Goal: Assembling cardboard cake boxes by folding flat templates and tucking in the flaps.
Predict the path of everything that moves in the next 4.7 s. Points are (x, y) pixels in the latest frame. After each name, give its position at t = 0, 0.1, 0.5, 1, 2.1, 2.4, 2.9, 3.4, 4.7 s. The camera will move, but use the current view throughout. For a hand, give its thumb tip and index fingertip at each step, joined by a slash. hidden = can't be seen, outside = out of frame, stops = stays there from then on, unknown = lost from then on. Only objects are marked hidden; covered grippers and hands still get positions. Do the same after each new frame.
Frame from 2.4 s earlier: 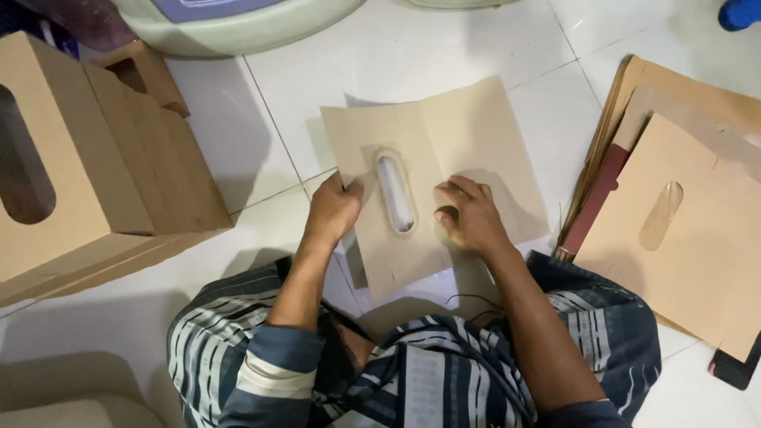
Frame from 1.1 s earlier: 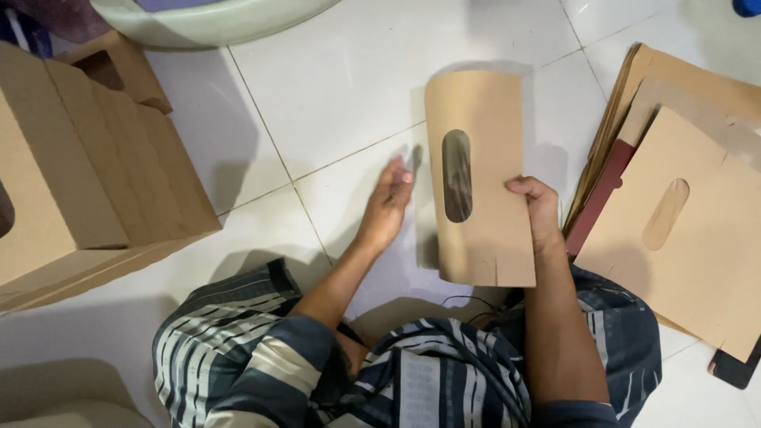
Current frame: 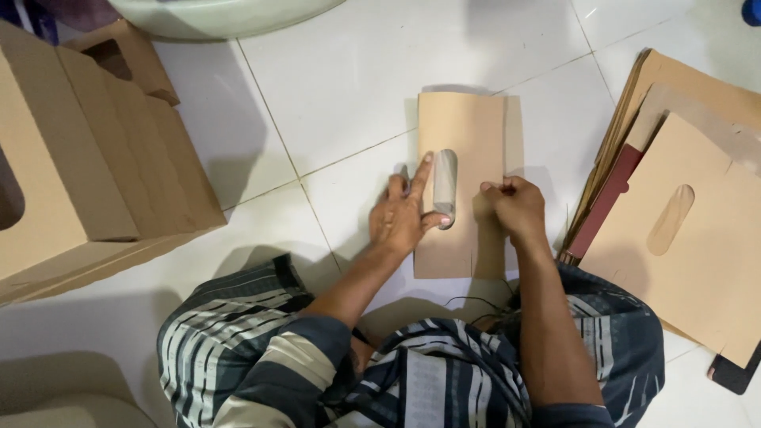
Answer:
brown cardboard box template with oval window: (464, 184) (462, 185) (469, 182) (474, 177) stops
left hand: (450, 217)/(427, 153) (438, 206)/(425, 158) (425, 197)/(432, 165) (442, 213)/(425, 169) (402, 161)/(412, 138) (406, 161)/(412, 136) (420, 172)/(412, 135) (418, 171)/(411, 134) (389, 105)/(369, 77)
right hand: (484, 188)/(493, 192) (484, 187)/(492, 190) (488, 185)/(497, 188) (450, 200)/(444, 195) (418, 157)/(410, 151) (419, 168)/(414, 165) (431, 204)/(425, 199) (441, 248)/(440, 244) (442, 255)/(439, 256)

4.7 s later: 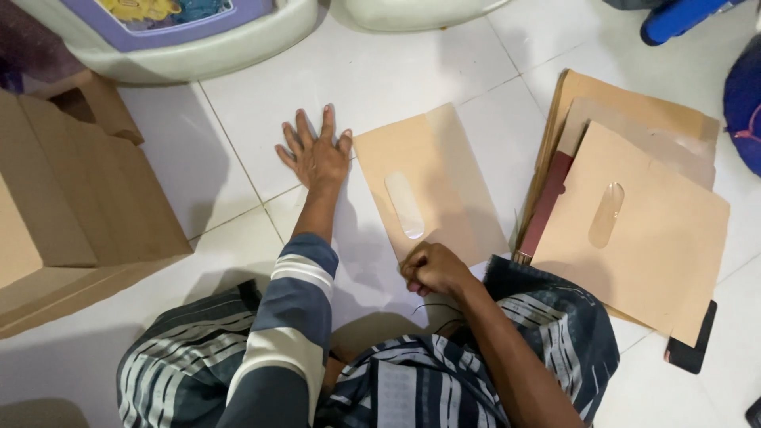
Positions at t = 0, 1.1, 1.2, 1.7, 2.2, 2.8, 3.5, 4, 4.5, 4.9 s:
left hand: (347, 134)/(326, 110) (412, 229)/(384, 199) (424, 226)/(388, 197) (431, 203)/(398, 191) (392, 207)/(395, 225) (371, 218)/(366, 185) (372, 211)/(365, 181) (378, 253)/(355, 200) (378, 256)/(338, 202) (379, 255)/(338, 203)
right hand: (406, 271)/(405, 273) (455, 197)/(454, 202) (463, 194)/(454, 199) (418, 216)/(409, 217) (402, 224)/(402, 239) (383, 237)/(397, 241) (388, 248)/(400, 243) (387, 266)/(400, 258) (376, 245)/(375, 246) (374, 221)/(369, 218)

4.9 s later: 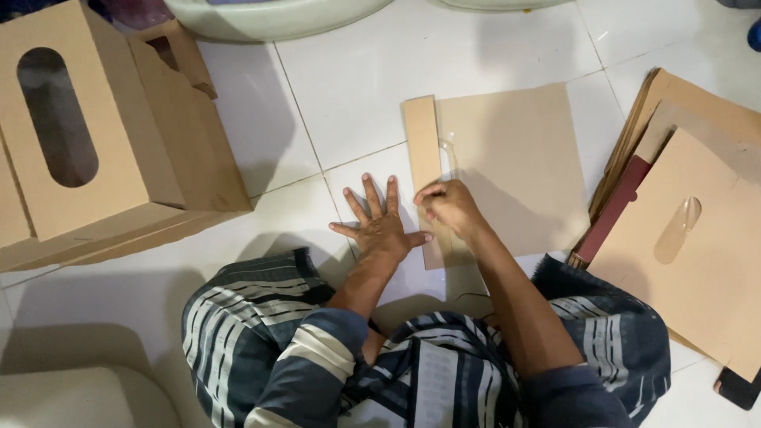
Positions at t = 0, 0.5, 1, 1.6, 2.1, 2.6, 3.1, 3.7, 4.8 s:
brown cardboard box template with oval window: (496, 175) (498, 177) (497, 176) (496, 178) (498, 181) (496, 186) (494, 185) (495, 179) (444, 140)
left hand: (425, 235)/(390, 179) (428, 236)/(391, 179) (430, 237)/(392, 178) (428, 238)/(391, 180) (431, 239)/(392, 183) (428, 244)/(391, 184) (422, 258)/(414, 192) (410, 241)/(414, 187) (321, 116)/(366, 123)
right hand: (423, 201)/(417, 198) (419, 163)/(412, 162) (417, 134)/(411, 133) (421, 193)/(416, 189) (422, 197)/(419, 194) (424, 222)/(420, 219) (427, 230)/(420, 223) (432, 240)/(451, 228) (527, 216)/(520, 224)

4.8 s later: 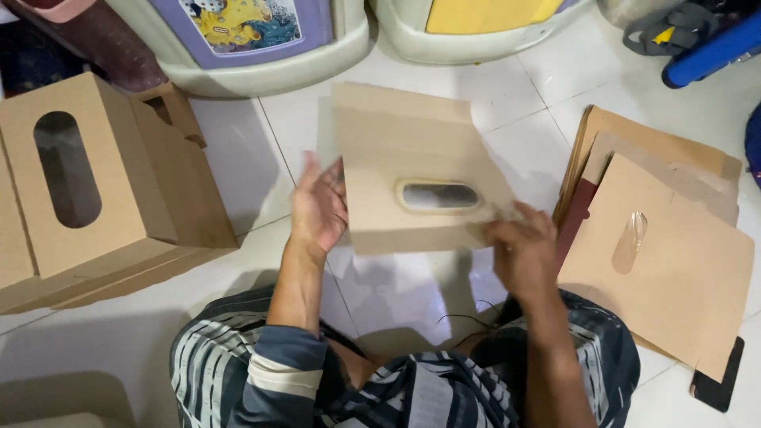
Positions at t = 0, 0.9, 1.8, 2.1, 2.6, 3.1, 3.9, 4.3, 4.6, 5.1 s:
brown cardboard box template with oval window: (416, 172) (396, 193) (390, 203) (378, 203) stops
left hand: (305, 155)/(345, 160) (351, 220)/(335, 217) (440, 273)/(438, 225) (425, 272)/(437, 223) (423, 271)/(436, 230) (436, 257)/(436, 225) (436, 258)/(433, 221) stops
right hand: (495, 236)/(489, 242) (476, 234)/(491, 230) (451, 252)/(469, 238) (443, 250)/(449, 225) (435, 260)/(428, 241) (455, 254)/(452, 259) (445, 219)/(442, 226) (444, 211)/(440, 210) (448, 221)/(444, 221) (454, 254)/(451, 253)

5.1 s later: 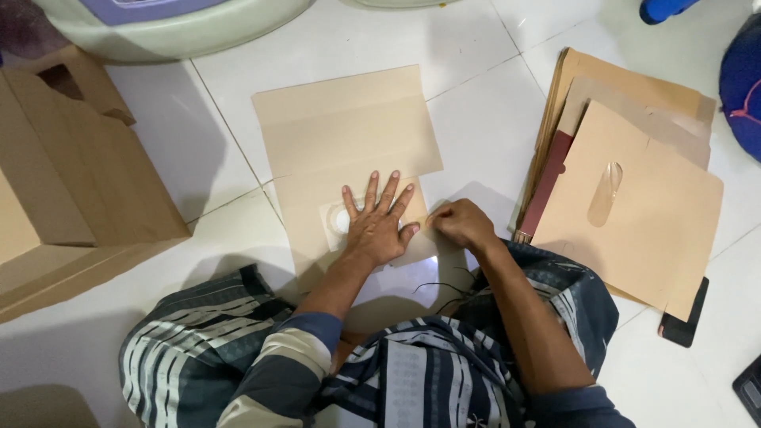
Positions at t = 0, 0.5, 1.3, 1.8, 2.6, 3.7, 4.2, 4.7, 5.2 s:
brown cardboard box template with oval window: (352, 174) (337, 168) (334, 166) (333, 165) (334, 165) (336, 167) (369, 188) (375, 189) (364, 187)
left hand: (416, 227)/(410, 188) (409, 212)/(399, 177) (404, 209)/(406, 183) (410, 227)/(406, 183) (410, 224)/(413, 197) (410, 230)/(414, 199) (419, 248)/(416, 198) (423, 247)/(422, 198) (421, 241)/(391, 176)
right hand: (433, 224)/(431, 222) (451, 225)/(464, 212) (417, 250)/(420, 218) (438, 232)/(427, 222) (432, 231)/(429, 230) (441, 235)/(442, 233) (442, 194)/(460, 187) (453, 184)/(456, 186) (427, 208)/(425, 197)

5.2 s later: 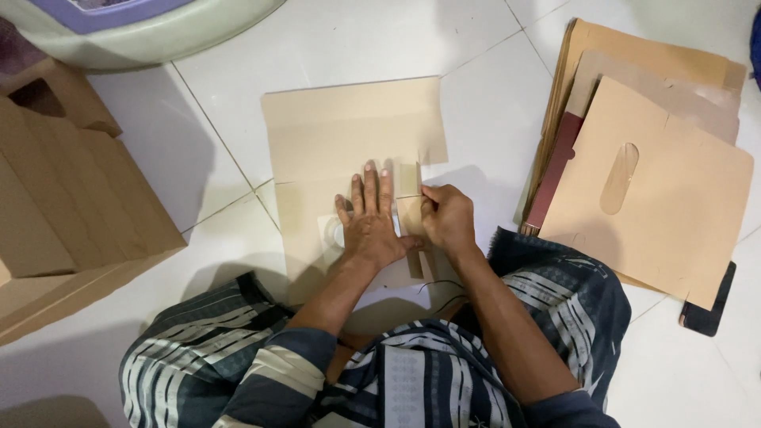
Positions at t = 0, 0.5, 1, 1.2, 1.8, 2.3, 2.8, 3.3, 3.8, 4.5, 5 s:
brown cardboard box template with oval window: (357, 182) (355, 182) (355, 182) (354, 182) (357, 184) (356, 184) (356, 187) (356, 194) (352, 192) (350, 195) (347, 195)
left hand: (417, 238)/(384, 170) (406, 239)/(401, 172) (416, 239)/(399, 183) (417, 240)/(399, 182) (417, 239)/(402, 185) (416, 238)/(400, 185) (415, 237)/(403, 183) (410, 217)/(400, 168) (408, 215)/(404, 169) (397, 223)/(395, 168) (411, 211)/(400, 168)
right hand: (425, 202)/(422, 189) (415, 199)/(412, 187) (435, 185)/(429, 185) (425, 191)/(421, 193) (418, 163)/(414, 168) (432, 196)/(425, 197) (434, 160)/(452, 156) (425, 163)/(457, 149) (435, 154)/(462, 131) (397, 169)/(397, 151) (424, 173)/(422, 180)

